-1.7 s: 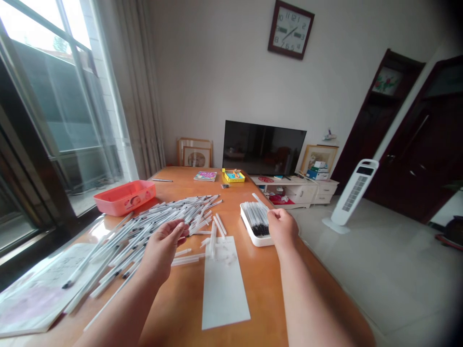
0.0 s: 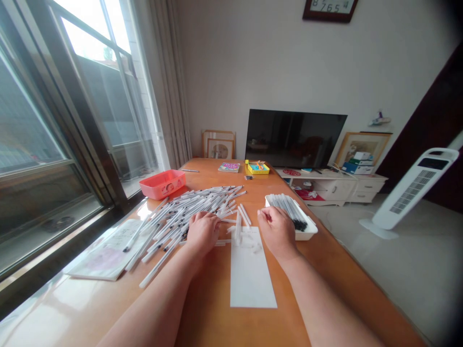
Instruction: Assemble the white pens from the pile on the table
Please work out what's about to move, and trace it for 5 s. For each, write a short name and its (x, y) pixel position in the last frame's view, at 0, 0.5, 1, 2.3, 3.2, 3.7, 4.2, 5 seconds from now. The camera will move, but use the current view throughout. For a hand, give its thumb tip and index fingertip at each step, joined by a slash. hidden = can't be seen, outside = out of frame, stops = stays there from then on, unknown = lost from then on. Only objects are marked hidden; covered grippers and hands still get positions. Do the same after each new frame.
white pen: hidden hidden (221, 223) (205, 219) (211, 215) (214, 217) (216, 222) (214, 222)
thin black pen refill: hidden hidden hidden hidden (235, 201) (239, 204) (237, 212) (235, 210)
left hand: (219, 225)/(223, 227) (210, 218)/(213, 220) (214, 221)/(218, 224) (203, 207)/(206, 210) (215, 216)/(216, 217) (218, 219)/(220, 219) (220, 226)/(222, 227) (217, 224)/(220, 227)
right hand: (263, 213)/(263, 219) (257, 216)/(258, 222) (238, 229)/(234, 225) (228, 212)/(234, 215) (253, 194)/(254, 198) (257, 195)/(259, 200) (253, 198)/(255, 203) (250, 198)/(251, 203)

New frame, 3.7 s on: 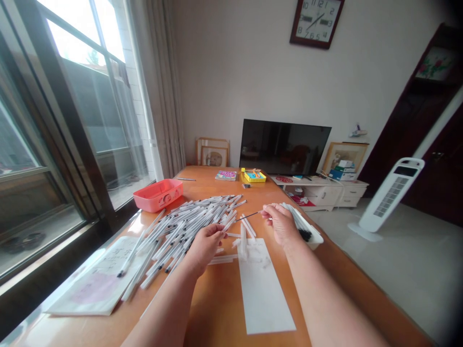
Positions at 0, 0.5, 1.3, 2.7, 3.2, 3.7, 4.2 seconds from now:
white pen: (223, 231) (225, 237) (223, 236) (223, 228) (205, 224) (206, 226) (217, 226)
left hand: (227, 233)/(229, 232) (230, 240)/(232, 242) (226, 238)/(229, 242) (224, 228)/(223, 230) (211, 220)/(210, 223) (215, 221)/(214, 224) (221, 225)/(220, 226)
right hand: (265, 206)/(266, 211) (262, 209)/(263, 214) (259, 209)/(259, 214) (237, 229)/(230, 224) (226, 241)/(217, 239) (229, 238)/(226, 240) (229, 233)/(230, 232)

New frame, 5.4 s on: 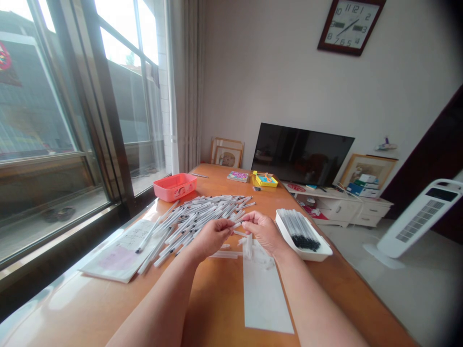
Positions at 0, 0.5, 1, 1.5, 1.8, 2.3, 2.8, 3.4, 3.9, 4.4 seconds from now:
left hand: (235, 231)/(238, 231) (234, 231)/(238, 229) (237, 230)/(238, 233) (238, 232)/(240, 234) (237, 230)/(238, 233) (238, 231)/(240, 232) (237, 230)/(239, 231) (238, 233)/(236, 237) (239, 231)/(235, 242) (237, 233)/(236, 236)
right hand: (243, 223)/(244, 221) (243, 224)/(244, 222) (241, 225)/(243, 226) (241, 220)/(246, 234) (245, 217)/(244, 230) (244, 216)/(246, 234) (242, 220)/(246, 232) (245, 218)/(250, 230) stops

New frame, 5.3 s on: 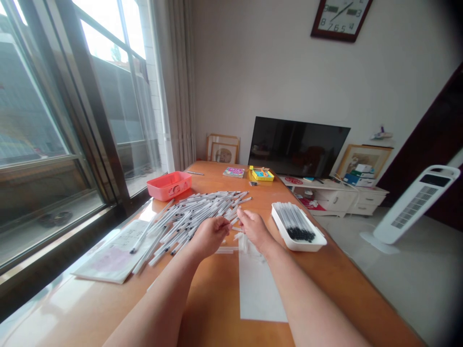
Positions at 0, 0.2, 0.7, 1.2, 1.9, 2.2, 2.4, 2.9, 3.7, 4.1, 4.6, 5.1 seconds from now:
white pen: (233, 221) (209, 208) (179, 200) (172, 205) (170, 206) (169, 207) (169, 206) (170, 207) (185, 212) (203, 216) (217, 221) (220, 221)
small black pen cap: hidden (189, 258) (189, 258) (189, 258) (189, 258) (189, 258) (190, 252) (208, 228) hidden hidden hidden hidden
left hand: (232, 226)/(230, 232) (215, 208)/(213, 211) (186, 200)/(184, 202) (183, 204)/(179, 206) (180, 206)/(177, 206) (178, 205)/(175, 206) (178, 205)/(175, 206) (177, 206)/(175, 206) (185, 206)/(182, 206) (200, 210)/(192, 210) (208, 211)/(198, 208) (210, 211)/(201, 208)
right hand: (240, 210)/(242, 224) (238, 211)/(240, 225) (212, 242)/(205, 243) (232, 228)/(228, 227) (213, 232)/(209, 233) (193, 251)/(192, 251) (189, 255)/(190, 256) (208, 231)/(209, 233) (222, 227)/(219, 224) (230, 222)/(234, 222) (231, 227)/(234, 228) (232, 228)/(234, 229)

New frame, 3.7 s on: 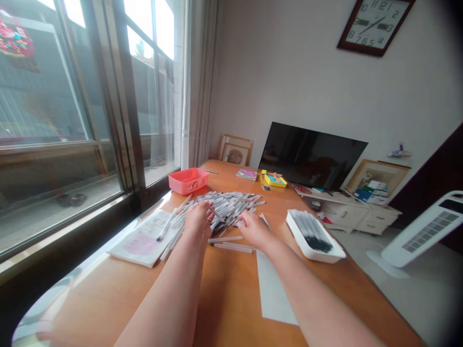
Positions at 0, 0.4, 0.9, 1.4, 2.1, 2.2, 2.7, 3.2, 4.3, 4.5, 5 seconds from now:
white pen: (210, 207) (227, 213) (241, 220) (244, 220) (247, 219) (248, 220) (249, 220) (251, 222) (267, 211) (272, 211) (285, 203)
left hand: (210, 202)/(207, 202) (224, 207)/(217, 206) (233, 209)/(223, 205) (235, 209)/(225, 205) (242, 209)/(227, 200) (243, 209)/(228, 200) (244, 210)/(229, 200) (243, 209)/(227, 200) (251, 219)/(247, 217) (262, 223)/(256, 223) (262, 219)/(256, 221)
right hand: (242, 227)/(238, 223) (254, 222)/(257, 223) (256, 227)/(257, 229) (256, 228)/(258, 229) (257, 225)/(257, 227) (257, 225)/(257, 227) (259, 225)/(258, 227) (260, 224)/(259, 226) (269, 218)/(265, 216) (267, 218)/(262, 218) (281, 211)/(280, 215)

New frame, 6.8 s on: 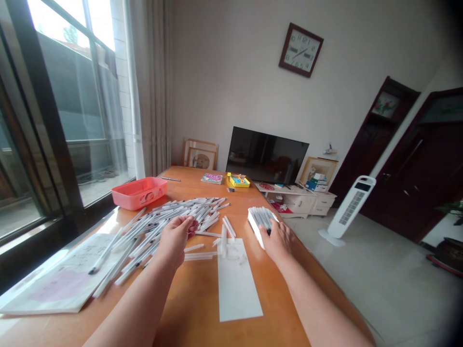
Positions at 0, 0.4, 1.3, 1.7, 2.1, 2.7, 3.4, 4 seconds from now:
white plastic tray of pens: (263, 224) (258, 219) (251, 210) (253, 214) stops
left hand: (197, 216)/(194, 220) (195, 216)/(192, 221) (190, 215)/(187, 219) (184, 213)/(181, 216) (185, 215)/(182, 218) (205, 227)/(204, 229) (178, 212)/(178, 215) (171, 214)/(173, 214)
right hand: (264, 227)/(270, 221) (259, 224)/(266, 217) (248, 214)/(248, 211) (218, 236)/(220, 234) (221, 237)/(222, 238) (215, 233)/(217, 235) (211, 239)/(207, 240) (192, 238)/(189, 238)

